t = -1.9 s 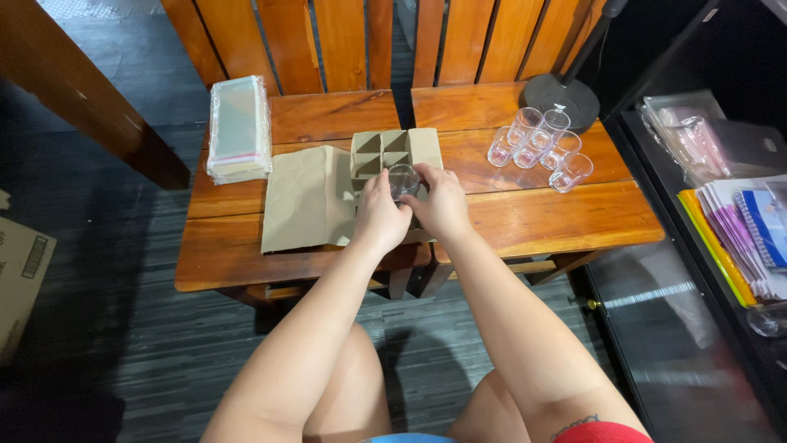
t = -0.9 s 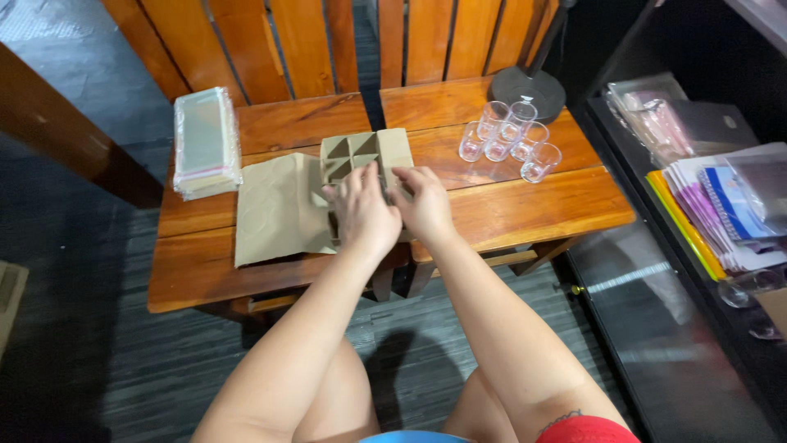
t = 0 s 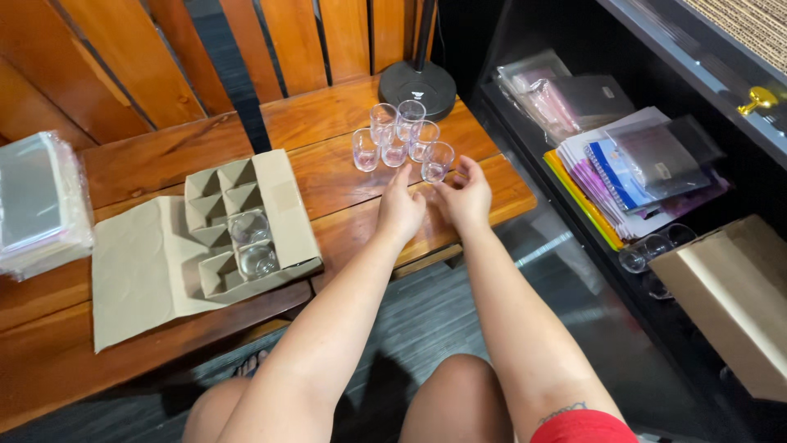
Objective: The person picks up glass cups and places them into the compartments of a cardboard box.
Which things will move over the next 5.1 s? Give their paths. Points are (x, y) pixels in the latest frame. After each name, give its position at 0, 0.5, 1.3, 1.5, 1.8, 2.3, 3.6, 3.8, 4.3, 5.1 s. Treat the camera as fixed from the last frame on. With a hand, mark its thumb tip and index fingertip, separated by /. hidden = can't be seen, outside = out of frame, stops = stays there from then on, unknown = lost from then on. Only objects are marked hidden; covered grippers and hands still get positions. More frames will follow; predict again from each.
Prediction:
small clear glass cup: (437, 162) (437, 164) (303, 173) (254, 182) (242, 190) (229, 201) (234, 208) stops
left hand: (415, 196)/(408, 166) (430, 200)/(422, 158) (301, 212)/(276, 169) (251, 222)/(231, 189) (238, 227)/(228, 203) (235, 242)/(224, 222) (238, 243)/(218, 216) (240, 244)/(219, 216) (242, 241)/(219, 212) (420, 185)/(412, 162)
right hand: (434, 185)/(462, 157) (428, 179)/(449, 155) (298, 194)/(316, 160) (248, 202)/(265, 166) (233, 212)/(237, 171) (240, 208)/(217, 186) (246, 231)/(238, 223) (242, 242)/(232, 222) (260, 247)/(244, 239) (419, 163)/(440, 128)

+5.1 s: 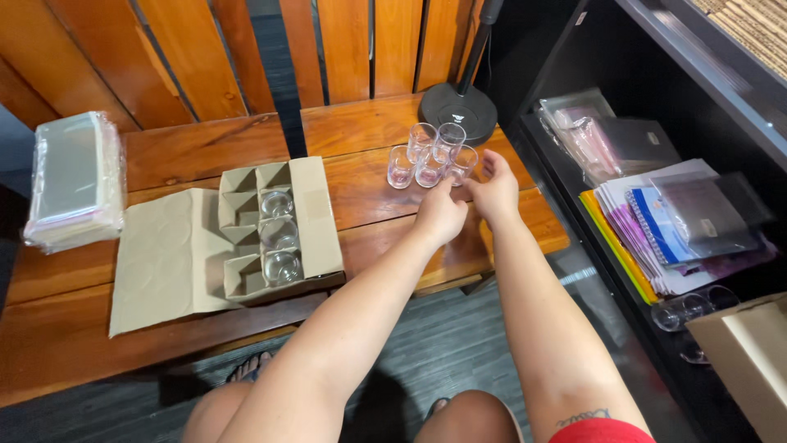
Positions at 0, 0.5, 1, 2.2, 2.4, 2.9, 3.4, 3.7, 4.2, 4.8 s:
small clear glass cup: (461, 164) (462, 167) (442, 164) (270, 175) stops
left hand: (460, 203)/(454, 180) (467, 202)/(449, 168) (443, 221)/(422, 165) (271, 213)/(251, 177) (273, 213)/(249, 179) (272, 215)/(249, 179) (271, 214)/(253, 184) (295, 197)/(288, 176) (398, 194)/(397, 187) (400, 202)/(382, 155)
right hand: (461, 181)/(487, 149) (450, 180)/(469, 150) (428, 180)/(456, 146) (260, 195)/(272, 153) (266, 195)/(279, 157) (270, 193)/(281, 162) (281, 183)/(281, 155) (362, 197)/(360, 190) (421, 198)/(425, 181) (398, 194)/(414, 165)

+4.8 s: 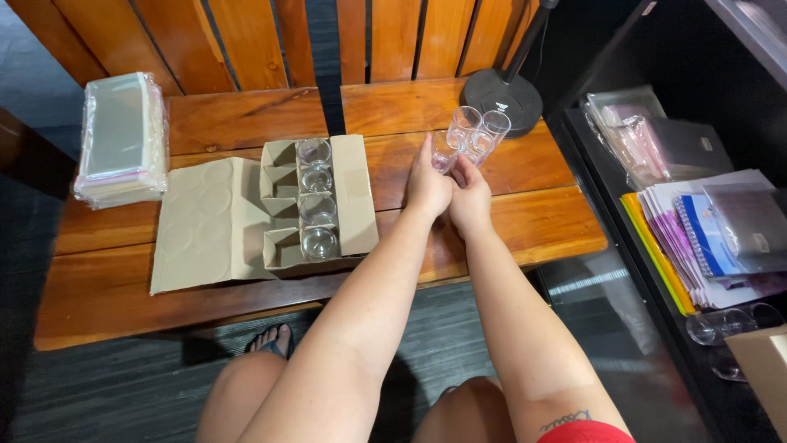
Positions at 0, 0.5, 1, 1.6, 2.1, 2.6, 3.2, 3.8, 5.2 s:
small clear glass cup: (443, 153) (456, 159) (356, 188) (279, 238) (284, 247) stops
small clear glass cup: (476, 148) (476, 148) (476, 148) (476, 148) (476, 148) (476, 148) (476, 148) (476, 146) (416, 161)
left hand: (442, 187)/(428, 137) (450, 178)/(442, 140) (350, 228)/(342, 169) (261, 278)/(248, 222) (276, 283)/(260, 234) (282, 287)/(261, 241) (433, 180)/(432, 164) (466, 163)/(460, 132) (416, 190)/(397, 154)
right hand: (441, 177)/(459, 150) (446, 173)/(468, 154) (358, 210)/(385, 167) (278, 264)/(293, 210) (288, 269)/(297, 228) (291, 275)/(301, 230) (449, 198)/(463, 178) (471, 164)/(501, 144) (410, 173)/(437, 147)

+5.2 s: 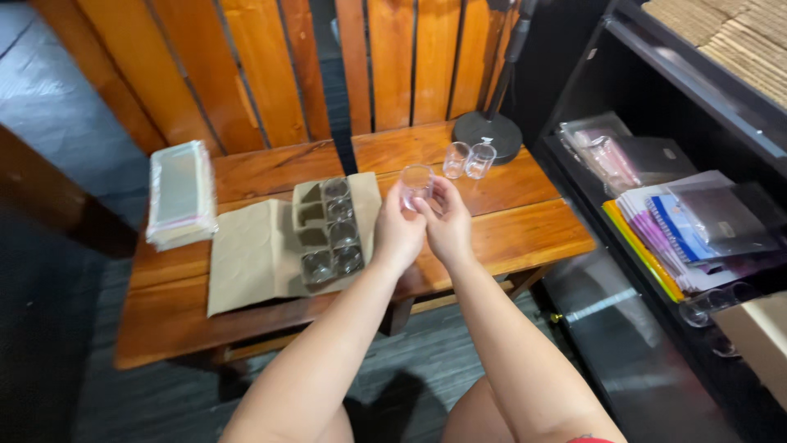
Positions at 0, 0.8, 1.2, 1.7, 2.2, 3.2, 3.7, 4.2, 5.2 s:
small clear glass cup: (417, 187) (310, 226) (312, 228) (311, 240) stops
small clear glass cup: (480, 160) (480, 160) (480, 160) (480, 160) (480, 160) (480, 160) (480, 162) (478, 187) (428, 209)
left hand: (419, 209)/(401, 183) (288, 242)/(276, 228) (292, 243)/(293, 231) (291, 243)/(300, 234) (298, 239)/(298, 235) (478, 191)/(473, 180) (486, 184)/(474, 163) (489, 199)/(470, 180) (430, 256)/(407, 207)
right hand: (413, 198)/(433, 175) (310, 244)/(307, 210) (310, 250)/(301, 214) (310, 250)/(298, 239) (329, 239)/(314, 224) (487, 182)/(499, 171) (471, 178)/(490, 155) (472, 196)/(490, 177) (415, 225)/(439, 196)

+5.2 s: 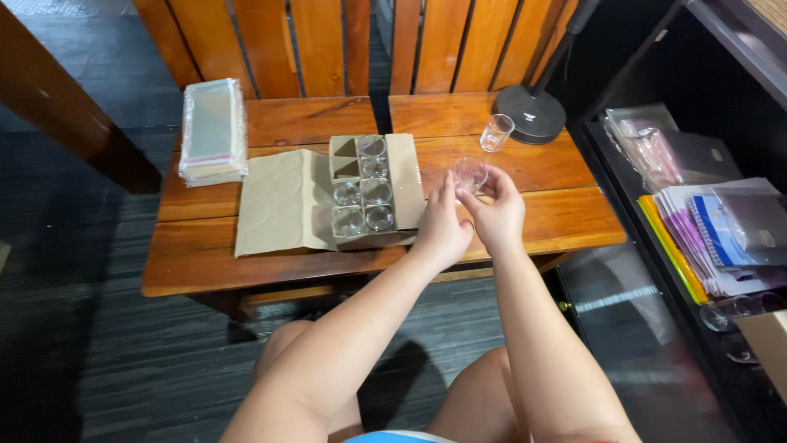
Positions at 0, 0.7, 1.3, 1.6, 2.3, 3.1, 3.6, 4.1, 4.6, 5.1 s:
small clear glass cup: (469, 177) (348, 140) (347, 161) (349, 168) (347, 166) stops
small clear glass cup: (496, 133) (496, 133) (496, 133) (496, 133) (496, 133) (496, 133) (494, 132) (492, 135) (499, 136) (462, 122)
left hand: (464, 225)/(448, 172) (324, 170)/(331, 139) (332, 178)/(330, 166) (329, 161)/(330, 148) (332, 161)/(338, 155) (356, 142)/(358, 132) (489, 143)/(486, 137) (490, 151)/(483, 124) (492, 148)/(489, 126) (458, 148)/(444, 114)
right hand: (455, 191)/(483, 165) (336, 157)/(358, 122) (339, 179)/(352, 148) (347, 179)/(352, 155) (360, 174)/(353, 167) (436, 151)/(434, 143) (523, 153)/(531, 145) (484, 143)/(505, 128) (488, 146)/(509, 131) (456, 136)/(479, 106)

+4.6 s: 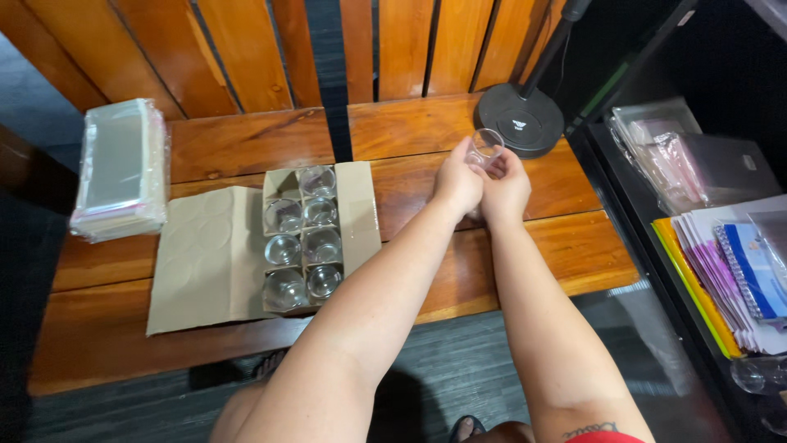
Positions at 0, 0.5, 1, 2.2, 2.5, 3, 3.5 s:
small clear glass cup: (484, 149) (429, 151) (306, 177) (274, 188) (272, 188) (267, 188) (262, 187)
left hand: (476, 166)/(471, 138) (422, 190)/(403, 144) (270, 201)/(260, 173) (254, 198)/(255, 185) (239, 200)/(260, 193) (226, 184)/(259, 190) (200, 269)/(178, 254)
right hand: (470, 166)/(495, 145) (420, 172)/(449, 133) (301, 201)/(308, 155) (287, 183)/(270, 189) (262, 190)/(253, 171) (254, 210)/(258, 175) (352, 265)/(361, 224)

